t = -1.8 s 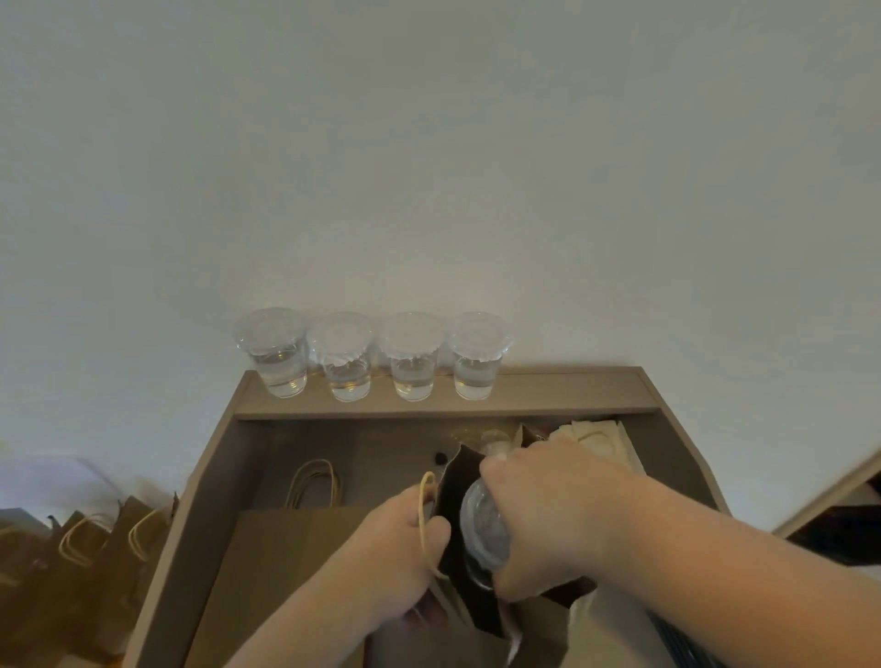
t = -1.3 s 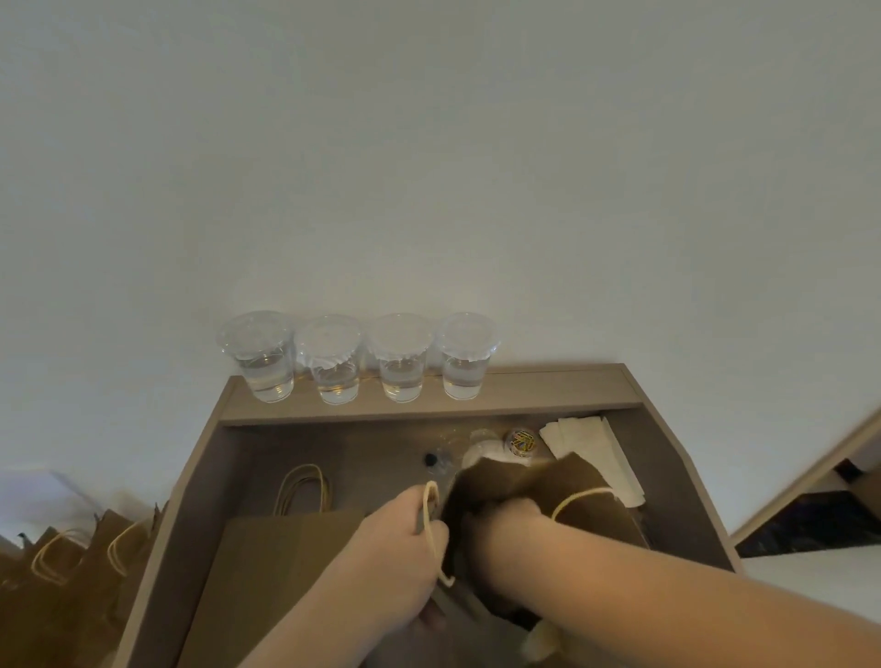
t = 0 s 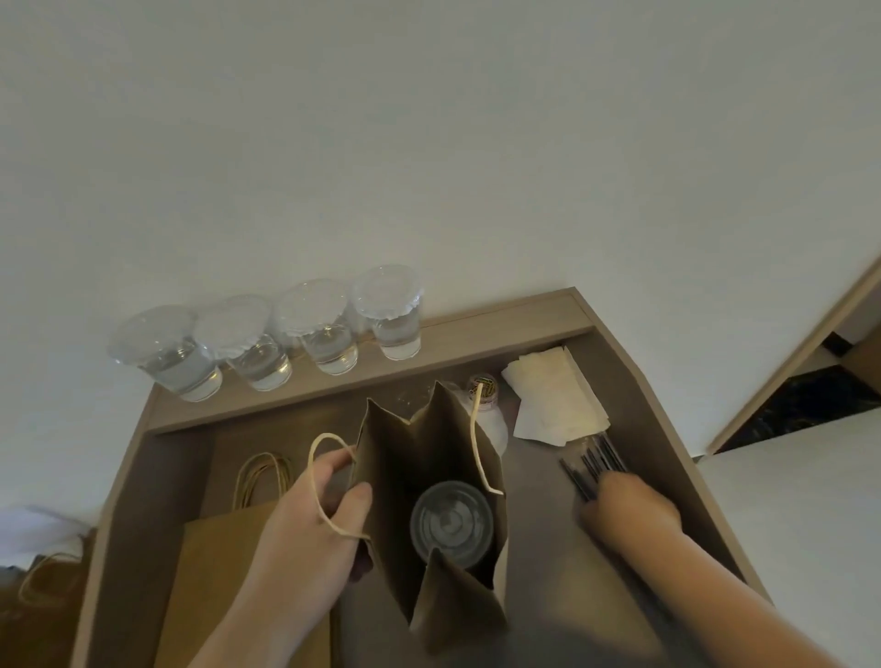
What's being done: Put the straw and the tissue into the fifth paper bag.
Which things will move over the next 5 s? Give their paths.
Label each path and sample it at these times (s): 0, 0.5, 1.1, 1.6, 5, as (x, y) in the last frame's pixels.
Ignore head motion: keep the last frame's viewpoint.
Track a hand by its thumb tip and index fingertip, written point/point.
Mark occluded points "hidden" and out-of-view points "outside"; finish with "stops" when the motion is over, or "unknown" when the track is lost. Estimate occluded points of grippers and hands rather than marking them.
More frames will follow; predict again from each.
wrapped black straw: hidden (591, 455) (605, 437) (401, 429) hidden
left hand: (365, 478)/(369, 458) (364, 485)/(359, 456) (360, 475)/(356, 444) (358, 480)/(353, 444) (370, 570)/(369, 538)
right hand: (592, 501)/(598, 505) (588, 488)/(593, 488) (588, 428)/(593, 426) (400, 456)/(389, 438) (527, 568)/(502, 525)

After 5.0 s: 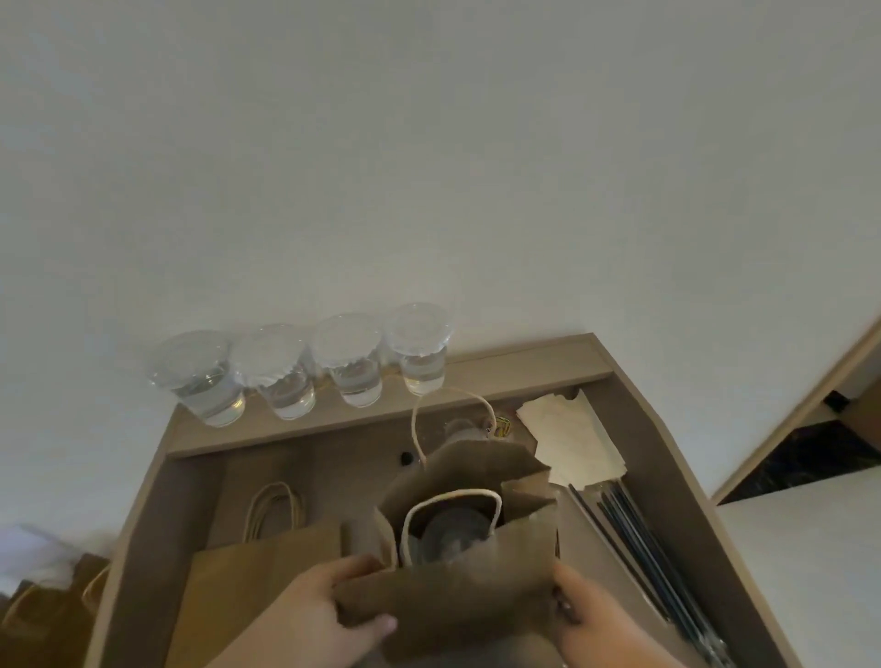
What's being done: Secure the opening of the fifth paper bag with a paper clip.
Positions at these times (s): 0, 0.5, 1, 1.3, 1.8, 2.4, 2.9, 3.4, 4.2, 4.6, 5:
brown paper bag with handles: (461, 565) (458, 573) (462, 569) (460, 569) (460, 571) (454, 589) (441, 572) (447, 562) (439, 568) (438, 589) (428, 631)
left hand: (398, 615)/(397, 580) (380, 641)/(364, 610) (419, 630)/(392, 566) (402, 607)/(389, 571) (430, 564)/(411, 528) (424, 547)/(416, 547) (390, 525)/(397, 528) (399, 541)/(402, 542) (388, 559)/(383, 514) (338, 569)/(375, 512) (394, 487)/(400, 454)
right hand: (548, 620)/(522, 573) (566, 571)/(555, 547) (532, 626)/(519, 586) (524, 597)/(510, 559) (504, 539)/(498, 503) (495, 535)/(478, 519) (531, 435)/(491, 477) (497, 420)/(490, 422) (503, 424)/(497, 421) (485, 438)/(483, 439) (410, 455)/(400, 457)

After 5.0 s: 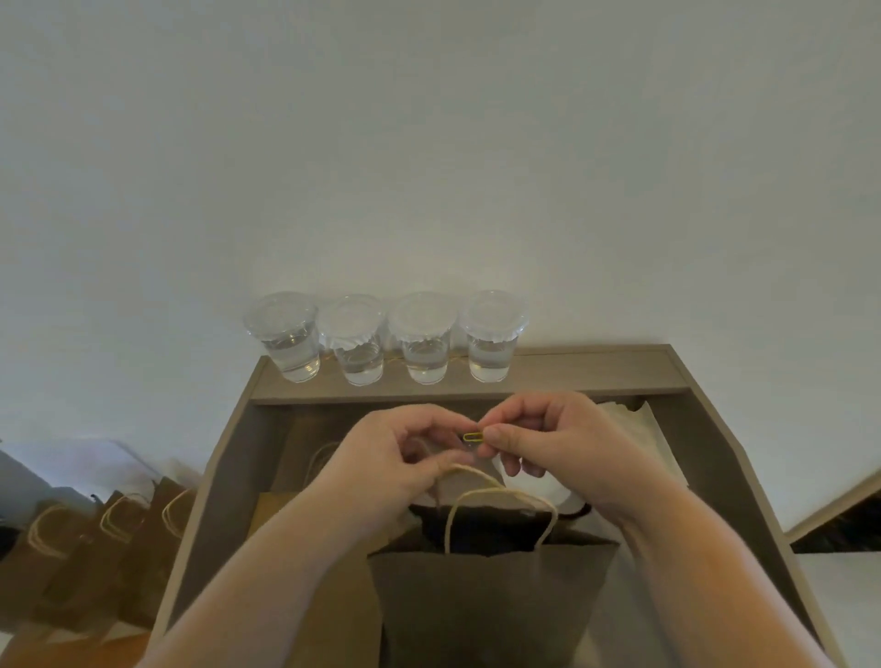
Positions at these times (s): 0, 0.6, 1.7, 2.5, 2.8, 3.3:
brown paper bag with handles: (489, 595) (489, 595) (489, 595) (476, 561) stops
left hand: (466, 458)/(476, 428) (468, 442)/(474, 432) (433, 425)/(460, 431) (488, 506)/(477, 497) (490, 516)/(488, 500) (471, 522)/(473, 504)
right hand: (485, 431)/(476, 431) (489, 439)/(478, 436) (504, 443)/(477, 429) (475, 493)/(474, 503) (470, 509)/(466, 509) (473, 498)/(463, 495)

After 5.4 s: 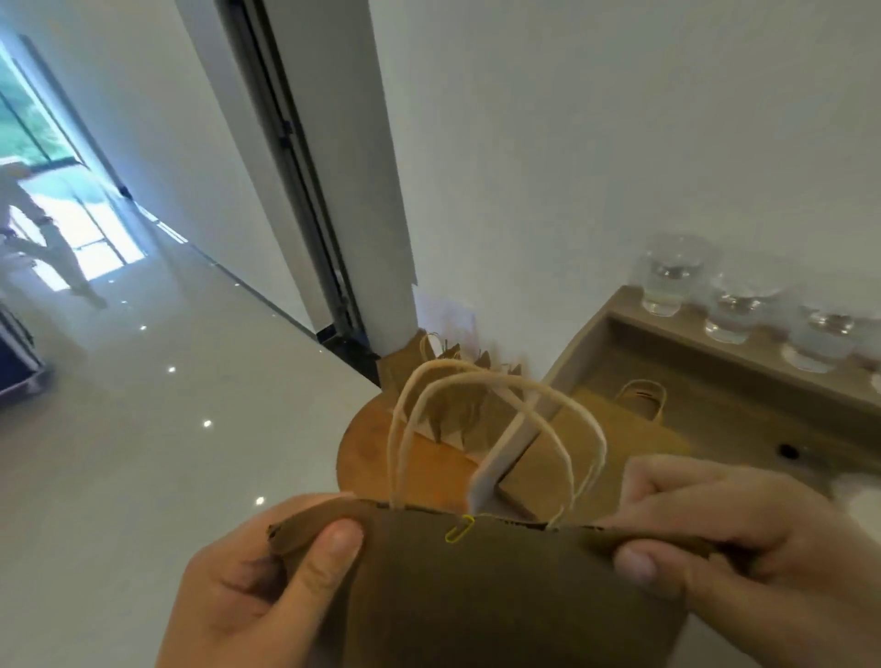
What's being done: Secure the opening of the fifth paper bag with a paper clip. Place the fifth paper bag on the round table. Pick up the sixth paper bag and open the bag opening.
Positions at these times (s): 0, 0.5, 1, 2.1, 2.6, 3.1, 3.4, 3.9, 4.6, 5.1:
brown paper bag with handles: (496, 592) (322, 495) (264, 463) (361, 408) (372, 412) stops
yellow paper clip: (460, 529) (303, 434) (257, 407) hidden hidden hidden hidden hidden hidden hidden
brown paper bag with handles: (606, 461) (606, 461) (606, 461) (606, 461) (606, 461) (606, 461) (606, 461) (606, 461) (598, 470) (654, 492)

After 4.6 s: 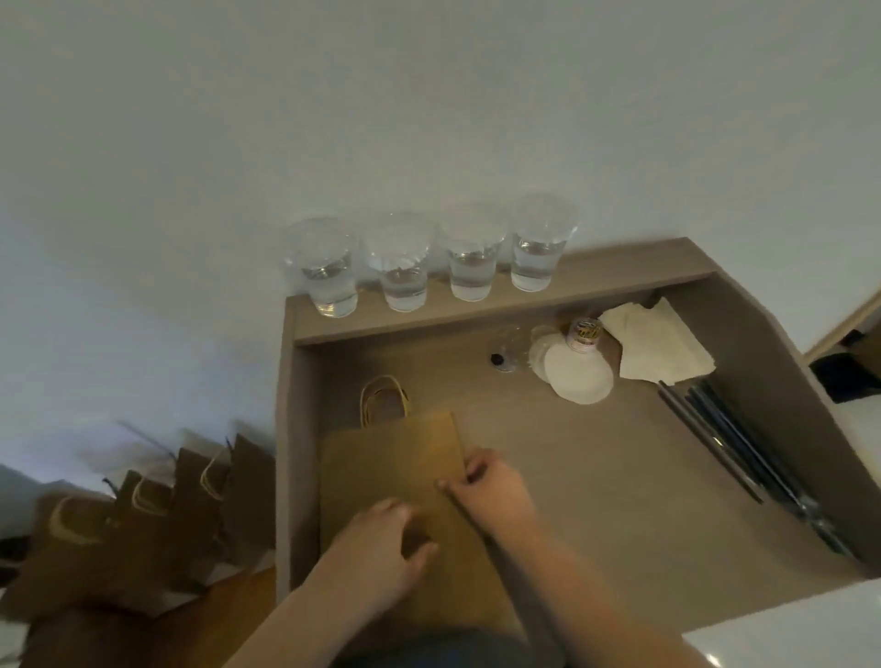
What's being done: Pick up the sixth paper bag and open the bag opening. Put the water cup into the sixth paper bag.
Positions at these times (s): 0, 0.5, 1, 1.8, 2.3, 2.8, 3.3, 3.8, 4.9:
brown paper bag with handles: (410, 516) (457, 492) (542, 404) (697, 418) (595, 417) (564, 421) (567, 426) (584, 450) (582, 437)
left hand: (439, 539)/(422, 501) (437, 517)/(419, 503) (450, 391)/(466, 381) (737, 399)/(695, 395) (629, 393)/(608, 355) (538, 408)/(529, 339) (427, 379)/(444, 329) (491, 403)/(499, 348) (512, 395)/(512, 362)
right hand: (440, 486)/(467, 484) (486, 442)/(483, 449) (606, 341)/(605, 347) (714, 327)/(705, 335) (614, 388)/(596, 329) (599, 409)/(586, 404) (687, 398)/(662, 376) (659, 405)/(631, 364) (515, 241)/(539, 190)

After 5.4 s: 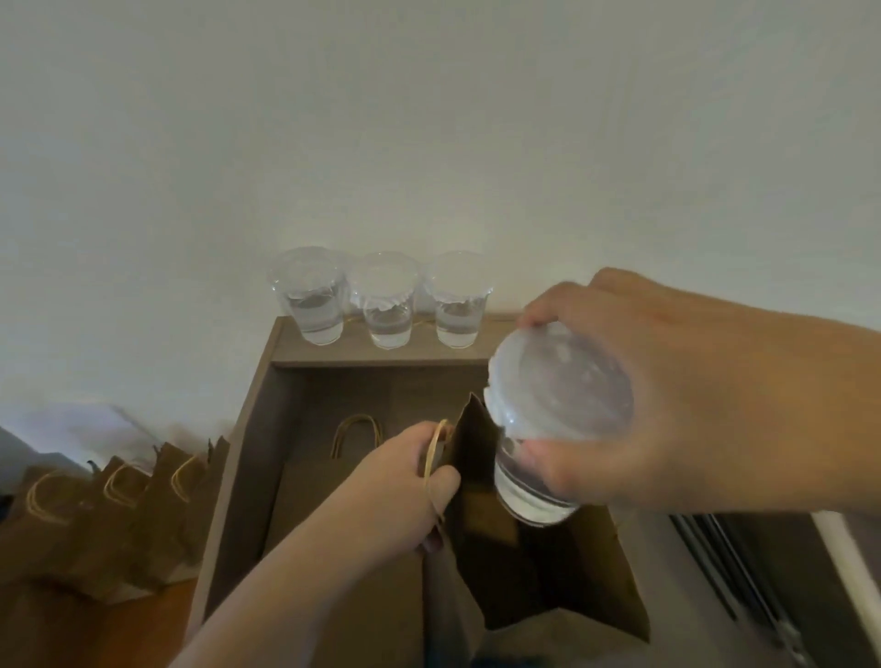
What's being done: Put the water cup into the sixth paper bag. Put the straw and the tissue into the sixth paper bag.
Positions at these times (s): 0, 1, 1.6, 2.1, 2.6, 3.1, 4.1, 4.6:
lidded clear plastic water cup: (553, 413) hidden (502, 525) stops
wrapped black straw: hidden hidden hidden (687, 525) outside hidden hidden hidden
white paper tissue: (655, 418) (655, 418) (655, 418) (655, 418) (655, 418) (655, 418) (647, 408) (537, 380)
left hand: (465, 477)/(467, 462) (438, 488)/(445, 442) (461, 479)/(461, 428) (469, 479)/(467, 422) (465, 474)/(467, 418) (456, 474)/(465, 422) (461, 476)/(470, 418) (466, 466)/(469, 408)
right hand: (503, 462)/(501, 311) (490, 536)/(481, 490) (665, 500)/(670, 501) (679, 539)/(683, 542) (764, 395)/(792, 397) outside (657, 419)/(651, 438) (598, 474)/(548, 472)

